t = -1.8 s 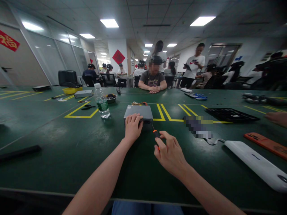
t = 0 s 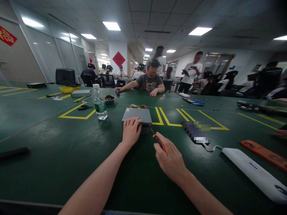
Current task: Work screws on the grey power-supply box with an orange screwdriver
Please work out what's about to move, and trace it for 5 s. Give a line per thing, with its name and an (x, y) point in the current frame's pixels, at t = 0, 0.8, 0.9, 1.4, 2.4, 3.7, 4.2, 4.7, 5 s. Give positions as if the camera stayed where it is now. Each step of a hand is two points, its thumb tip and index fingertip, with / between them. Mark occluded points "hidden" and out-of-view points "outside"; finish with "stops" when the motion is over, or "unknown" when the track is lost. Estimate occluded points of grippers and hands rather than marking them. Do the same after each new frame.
orange and black screwdriver: (157, 139) (156, 140) (156, 141) (153, 140) (151, 139) (151, 137) (150, 134) (147, 141) (146, 142)
right hand: (158, 149)/(154, 145) (157, 149)/(153, 146) (157, 148)/(153, 146) (154, 149)/(153, 146) (153, 148)/(150, 146) (154, 145)/(152, 138) (152, 140)/(151, 137) (151, 152)/(146, 144) (145, 146)/(148, 141)

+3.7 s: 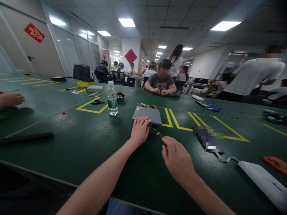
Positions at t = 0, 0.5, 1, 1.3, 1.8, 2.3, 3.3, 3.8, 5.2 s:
orange and black screwdriver: (161, 138) (160, 135) (156, 142) (155, 142) (155, 143) (155, 140) (157, 140) (157, 141) (165, 143)
left hand: (148, 127)/(152, 121) (144, 131)/(152, 120) (146, 128)/(151, 118) (147, 127)/(151, 118) (147, 128)/(151, 119) (147, 128)/(151, 119) (149, 126)/(151, 119) stops
right hand: (164, 146)/(161, 139) (162, 141)/(161, 138) (160, 153)/(155, 144) (154, 146)/(157, 142) (153, 146)/(155, 141) (153, 146)/(155, 142) (156, 147)/(157, 142) (154, 147)/(158, 142) (166, 150)/(167, 144)

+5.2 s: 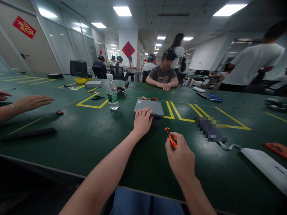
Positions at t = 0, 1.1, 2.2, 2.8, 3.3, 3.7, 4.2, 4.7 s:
right hand: (170, 140)/(170, 134) (168, 140)/(169, 136) (167, 140)/(170, 136) (167, 140)/(168, 135) (169, 137)/(165, 134) (168, 145)/(166, 141) (173, 143)/(170, 138) (172, 142)/(168, 140)

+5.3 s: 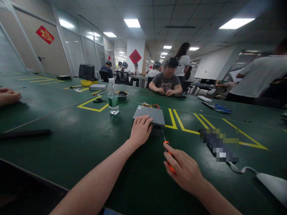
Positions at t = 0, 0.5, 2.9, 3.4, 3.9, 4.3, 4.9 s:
orange and black screwdriver: (167, 148) (167, 146) (167, 150) (168, 151) (166, 149) (159, 148) (159, 146)
right hand: (167, 161)/(164, 156) (166, 164)/(161, 154) (169, 166)/(164, 159) (167, 169)/(164, 161) (163, 165)/(160, 158) (158, 163)/(155, 156) (158, 161)/(155, 154)

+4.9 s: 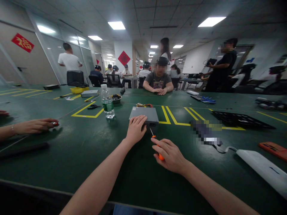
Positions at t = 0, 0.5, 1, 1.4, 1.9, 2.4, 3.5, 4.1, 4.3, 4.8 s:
orange and black screwdriver: (155, 141) (155, 141) (156, 135) (149, 143) (151, 143) (150, 143) (150, 143) (148, 143) (153, 143) (154, 143)
right hand: (156, 155)/(153, 149) (156, 154)/(152, 148) (156, 145)/(154, 143) (147, 159)/(144, 151) (151, 157)/(147, 150) (150, 159)/(147, 149) (150, 160)/(147, 149) (149, 159)/(145, 151) (152, 156)/(150, 152) (151, 153)/(150, 146)

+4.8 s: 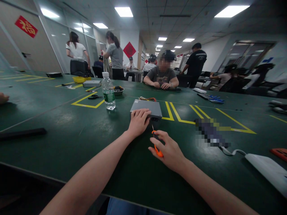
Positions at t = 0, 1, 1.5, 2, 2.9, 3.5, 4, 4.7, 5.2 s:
orange and black screwdriver: (156, 138) (164, 139) (169, 137) (168, 135) (167, 136) (166, 136) (163, 136) (163, 139) (166, 135)
right hand: (151, 148)/(151, 140) (163, 143)/(160, 139) (168, 141)/(165, 138) (169, 145)/(164, 137) (168, 147)/(163, 140) (166, 147)/(161, 141) (166, 148)/(157, 142) (158, 154)/(158, 147) (165, 147)/(162, 141)

